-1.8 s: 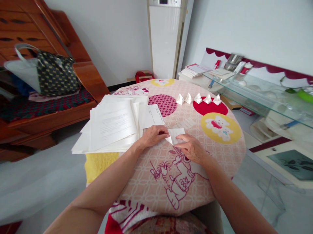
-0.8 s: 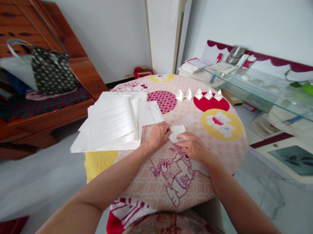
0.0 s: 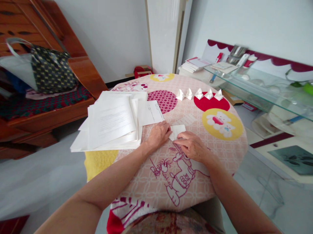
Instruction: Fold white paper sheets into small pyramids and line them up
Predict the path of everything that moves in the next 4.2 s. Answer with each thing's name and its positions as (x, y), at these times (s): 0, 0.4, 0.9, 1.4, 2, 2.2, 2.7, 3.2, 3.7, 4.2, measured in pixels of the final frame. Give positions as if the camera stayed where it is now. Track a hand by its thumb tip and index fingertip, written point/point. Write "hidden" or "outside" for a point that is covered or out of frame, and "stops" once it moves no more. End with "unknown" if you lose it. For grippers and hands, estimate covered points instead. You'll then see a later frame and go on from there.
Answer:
left hand: (170, 131)/(169, 132) (169, 130)/(169, 131) (168, 130)/(169, 131) (169, 131)/(169, 130) (160, 132)/(167, 127) (159, 130)/(167, 127) (163, 132)/(167, 127) (162, 132)/(167, 128) (166, 132)/(172, 132) (171, 137)/(174, 138)
right hand: (181, 144)/(175, 147) (180, 144)/(175, 148) (178, 144)/(175, 147) (175, 144)/(174, 146) (174, 144)/(174, 146) (175, 143)/(175, 146) (170, 142)/(168, 140) (175, 143)/(177, 148) (178, 142)/(177, 145) (178, 142)/(174, 143)

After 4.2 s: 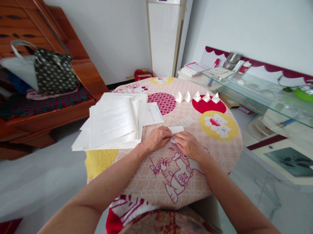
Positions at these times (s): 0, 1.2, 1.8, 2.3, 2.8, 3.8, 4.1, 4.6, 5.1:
left hand: (170, 138)/(173, 139) (169, 142)/(174, 147) (169, 146)/(176, 144) (168, 147)/(175, 144) (169, 148)/(176, 143) (170, 148)/(175, 146) stops
right hand: (177, 142)/(173, 143) (175, 130)/(174, 134) (175, 131)/(175, 134) (174, 131)/(174, 134) (175, 131)/(175, 134) (179, 128)/(178, 130) (177, 138)/(175, 134) (181, 132)/(179, 130) (179, 132)/(178, 129)

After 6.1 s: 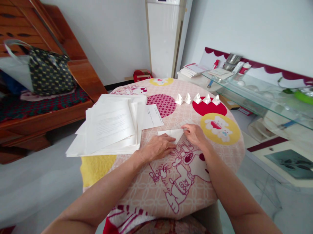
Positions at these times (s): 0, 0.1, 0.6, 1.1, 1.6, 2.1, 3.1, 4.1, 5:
left hand: (173, 150)/(175, 149) (173, 150)/(175, 149) (173, 149)/(175, 149) (173, 149)/(175, 150) (172, 149)/(176, 148) (172, 150)/(178, 147) (172, 149)/(176, 149) (167, 139)/(167, 140) (167, 138)/(169, 137)
right hand: (185, 130)/(181, 128) (185, 130)/(181, 128) (187, 130)/(182, 129) (186, 131)/(183, 133) (182, 130)/(182, 132) (177, 130)/(179, 135) (177, 136)/(176, 140) stops

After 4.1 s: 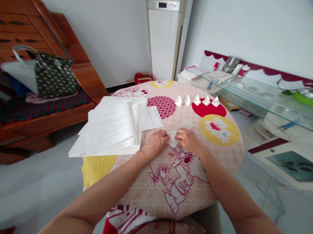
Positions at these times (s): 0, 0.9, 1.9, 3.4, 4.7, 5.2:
left hand: (167, 140)/(167, 142) (167, 140)/(169, 138) (169, 143)/(169, 143) (164, 139)/(163, 134) (161, 139)/(163, 140) (165, 139)/(165, 142)
right hand: (179, 138)/(178, 144) (179, 139)/(176, 143) (185, 134)/(184, 134) (180, 136)/(178, 129) (184, 138)/(180, 140) (179, 140)/(178, 145)

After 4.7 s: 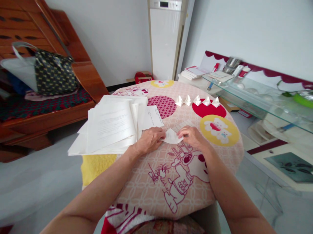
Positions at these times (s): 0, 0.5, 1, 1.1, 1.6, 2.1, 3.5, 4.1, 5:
left hand: (161, 138)/(163, 140) (165, 139)/(165, 142) (162, 136)/(161, 139) (163, 136)/(160, 139) (162, 136)/(159, 139) (162, 137)/(159, 139) (168, 141)/(175, 142) (168, 140)/(175, 141) (157, 139)/(161, 144)
right hand: (184, 138)/(179, 140) (179, 139)/(178, 144) (179, 136)/(179, 139) (179, 136)/(179, 138) (179, 135)/(180, 138) (179, 135)/(180, 138) (177, 138)/(176, 138) (188, 137)/(187, 138) (172, 138)/(173, 138)

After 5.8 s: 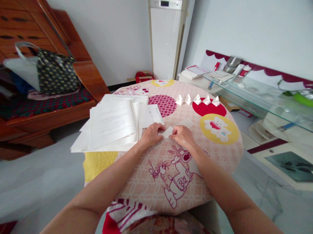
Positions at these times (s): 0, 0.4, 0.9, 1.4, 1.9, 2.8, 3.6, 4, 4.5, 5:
small folded white paper: (168, 133) (169, 134) (171, 133) (172, 119) (170, 122) (170, 123) (168, 124) (165, 123) (165, 121) (171, 129)
left hand: (160, 136)/(164, 131) (154, 137)/(164, 131) (162, 134)/(164, 133) (160, 113)/(162, 110) (166, 118)/(163, 115) (167, 119)/(165, 116) (167, 123)/(166, 117) (161, 124)/(158, 121) (164, 116)/(161, 124) (171, 124)/(168, 131)
right hand: (170, 137)/(172, 137) (181, 137)/(179, 136) (174, 133)/(174, 132) (177, 118)/(179, 119) (172, 124)/(171, 117) (171, 124)/(170, 120) (172, 124)/(171, 121) (171, 124)/(172, 124) (177, 118)/(175, 122) (174, 125)/(173, 125)

